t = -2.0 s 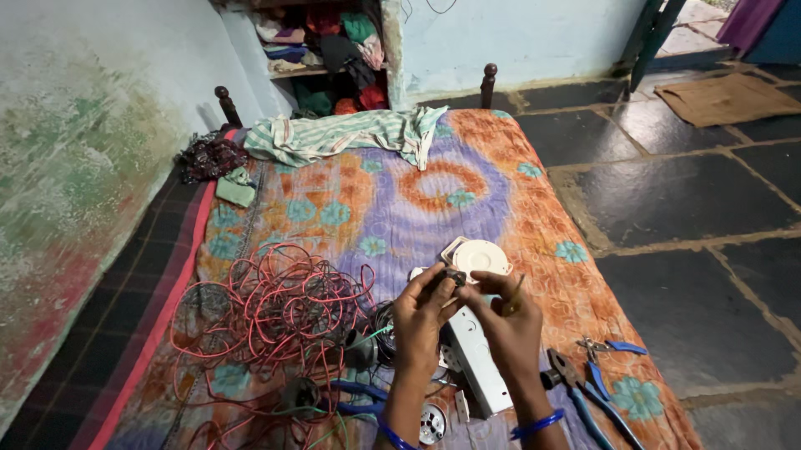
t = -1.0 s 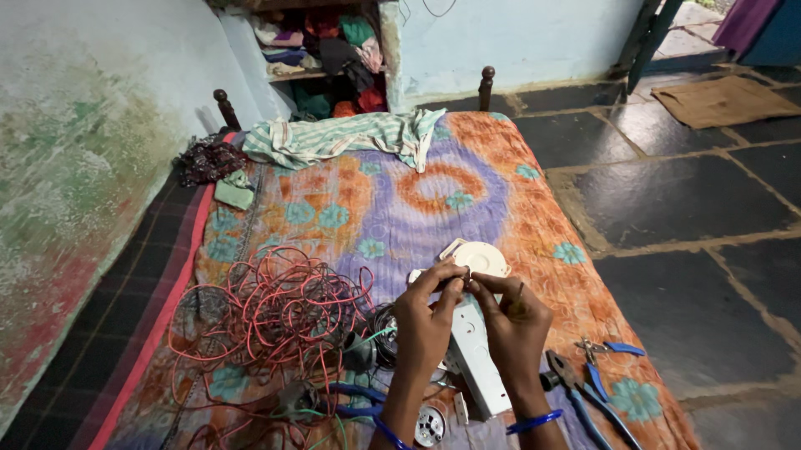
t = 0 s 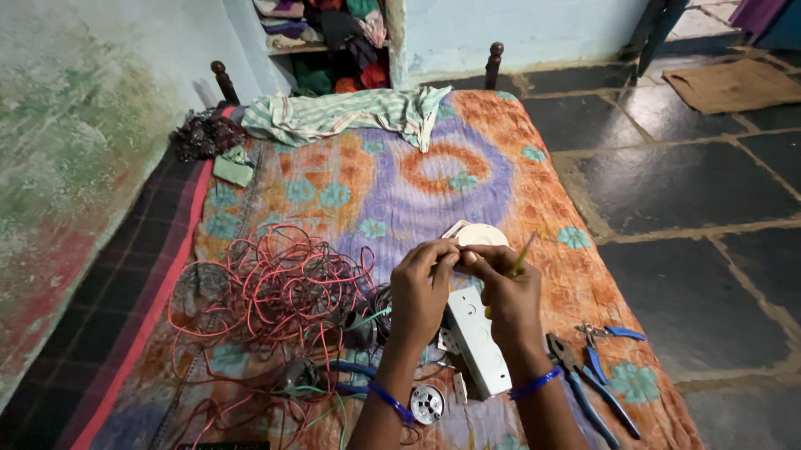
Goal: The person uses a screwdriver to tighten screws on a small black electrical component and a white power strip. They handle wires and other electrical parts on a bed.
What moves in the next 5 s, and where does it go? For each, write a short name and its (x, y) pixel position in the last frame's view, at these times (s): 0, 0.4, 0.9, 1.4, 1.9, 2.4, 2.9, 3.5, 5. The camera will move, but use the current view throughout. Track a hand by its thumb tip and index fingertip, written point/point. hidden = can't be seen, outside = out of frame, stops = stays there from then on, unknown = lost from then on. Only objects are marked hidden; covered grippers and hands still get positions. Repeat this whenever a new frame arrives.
small black lamp holder part with wires: (458, 254) (450, 256) (440, 266) (436, 264) (440, 268) (448, 265) (450, 268) stops
yellow screwdriver: (518, 261) (512, 265) (483, 307) (475, 305) (531, 244) (513, 250) (500, 257) (494, 258) (483, 263)
left hand: (454, 255)/(453, 245) (454, 266)/(447, 242) (430, 271)/(424, 253) (427, 266)/(430, 256) (430, 264)/(433, 258) (434, 260)/(441, 255) stops
right hand: (471, 259)/(468, 254) (474, 259)/(466, 259) (477, 312)/(478, 305) (476, 311)/(481, 311) (487, 247)/(487, 244) (472, 262)/(469, 254) (466, 265)/(464, 257) (462, 268)/(464, 260) (458, 268)/(458, 255)

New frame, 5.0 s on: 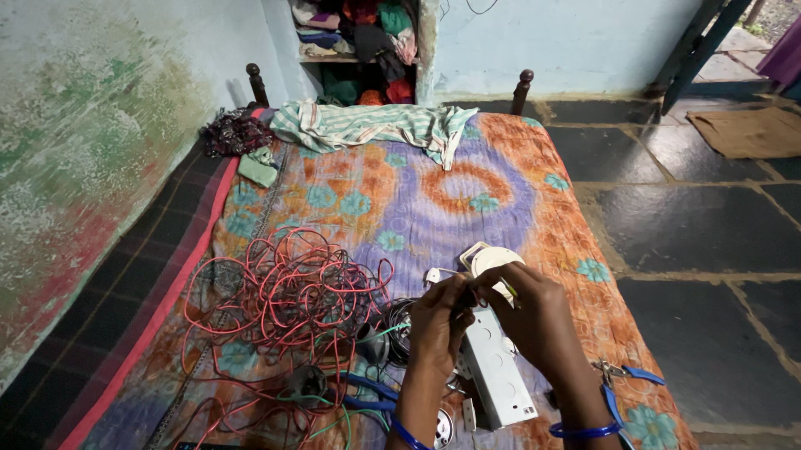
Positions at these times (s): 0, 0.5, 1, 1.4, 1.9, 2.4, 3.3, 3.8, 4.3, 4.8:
small black lamp holder part with wires: (469, 294) (470, 293) (467, 293) (468, 294) (463, 295) (439, 289) (447, 292) (450, 292) stops
yellow screwdriver: (511, 289) (512, 289) (511, 289) (514, 288) (513, 280) (498, 301) (511, 277) stops
left hand: (457, 280)/(463, 280) (459, 281)/(466, 278) (456, 280)/(464, 280) (457, 281)/(464, 281) (451, 283)/(458, 283) (421, 279)/(431, 288) (430, 278)/(437, 283) (433, 278)/(441, 285) stops
right hand: (485, 291)/(486, 278) (483, 293)/(487, 277) (482, 295)/(487, 274) (482, 293)/(491, 276) (482, 296)/(496, 273) (508, 311)/(505, 288) (526, 280)/(528, 262) (531, 273)/(535, 260) (526, 273)/(531, 259) (520, 271)/(532, 249)

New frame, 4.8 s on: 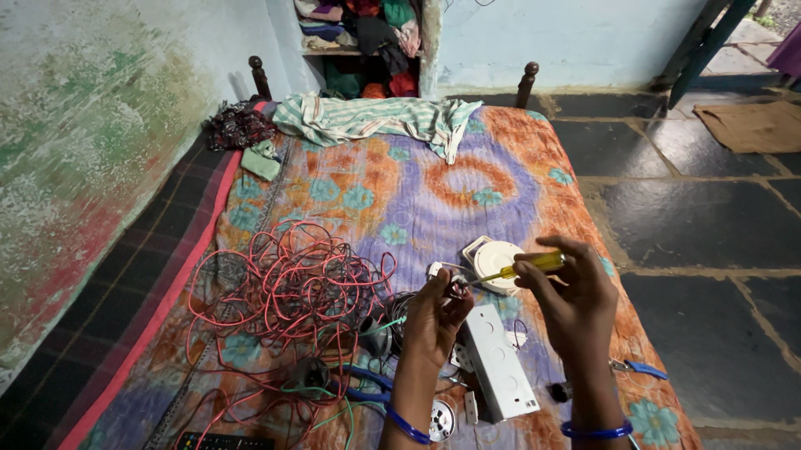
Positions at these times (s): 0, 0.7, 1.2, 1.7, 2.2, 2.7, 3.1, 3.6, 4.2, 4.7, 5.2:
small black lamp holder part with wires: (457, 288) (449, 288) (438, 287) (416, 284) (412, 291) (402, 288) (400, 287) (403, 289) (400, 286) (400, 289) (395, 281)
yellow screwdriver: (514, 270) (510, 272) (491, 279) (473, 282) (465, 290) (456, 288) (453, 291) (447, 290) (452, 289) (456, 296) (458, 296)
left hand: (441, 275)/(448, 280) (435, 272)/(441, 279) (429, 273)/(432, 279) (407, 269)/(409, 275) (406, 273)/(410, 282) (395, 272)/(397, 279) (393, 271)/(395, 276) (397, 272)/(399, 276) (394, 271)/(396, 277) (398, 272)/(398, 269) (389, 265)/(389, 271)
right hand: (524, 266)/(536, 244) (542, 273)/(521, 227) (509, 268)/(516, 258) (498, 299)/(494, 277) (478, 287)/(476, 277) (463, 298)/(460, 280) (459, 303)/(462, 287) (455, 294)/(451, 281) (452, 296)/(457, 282) (449, 300)/(460, 291) (454, 303)/(463, 291)

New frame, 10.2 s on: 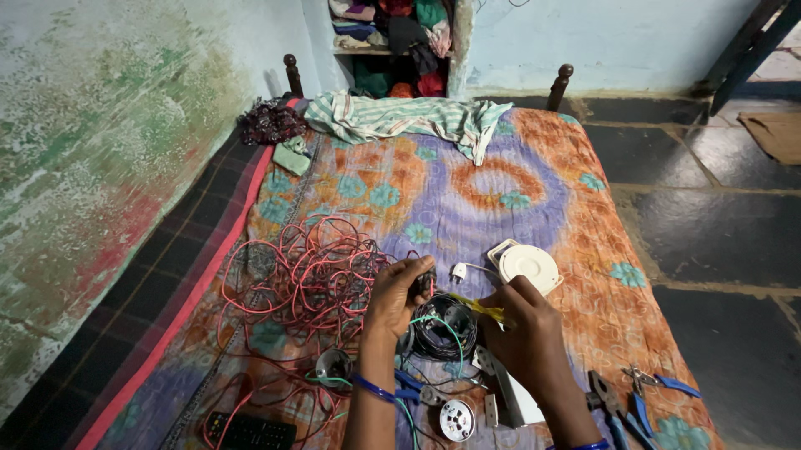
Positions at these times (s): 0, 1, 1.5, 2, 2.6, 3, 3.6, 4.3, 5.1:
yellow screwdriver: (482, 309) (461, 302) (477, 305) (476, 306) (481, 302) (481, 305) (480, 313) (478, 320) (518, 296)
left hand: (427, 262)/(425, 271) (423, 260)/(425, 260) (420, 253)/(422, 262) (426, 253)/(426, 263) (428, 254)/(431, 262) (428, 252)/(429, 262) (430, 256)/(427, 266) (434, 261)/(434, 263) (439, 256)/(438, 261)
right hand: (482, 317)/(490, 304) (469, 313)/(476, 320) (482, 315)/(476, 294) (476, 317)/(475, 298) (480, 314)/(477, 296) (479, 314)/(477, 298) (478, 316)/(471, 300) (470, 323)/(472, 309) (483, 297)/(487, 291)

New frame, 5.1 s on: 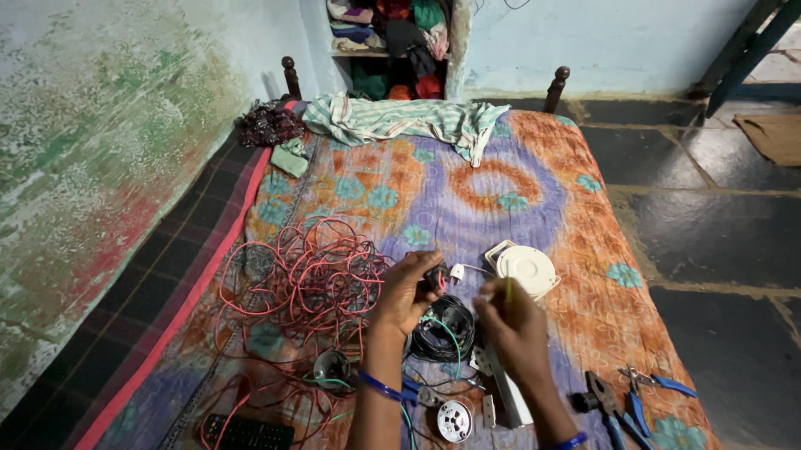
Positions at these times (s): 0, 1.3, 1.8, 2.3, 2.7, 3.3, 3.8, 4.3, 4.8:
small black lamp holder part with wires: (436, 278) (492, 317) (519, 317) (531, 307) (540, 305) (560, 297) stops
yellow screwdriver: (508, 292) (575, 362) (570, 347) stops
black lamp holder shell: (582, 401) hidden (586, 404) (594, 374) (581, 309) (592, 307) stops
left hand: (435, 256)/(435, 261) (492, 309)/(488, 302) (512, 307)/(511, 305) (530, 296)/(528, 296) (547, 302)/(544, 293) (549, 299)/(573, 285) (566, 312)/(570, 288) (561, 310)/(574, 286) (556, 308)/(570, 284)
right hand: (479, 297)/(483, 290) (570, 370)/(568, 357) (586, 399)/(577, 382) (578, 381)/(583, 374) (569, 325)/(581, 299) (579, 325)/(588, 296) (584, 331)/(591, 296) (581, 327)/(590, 293) (574, 325)/(585, 290)

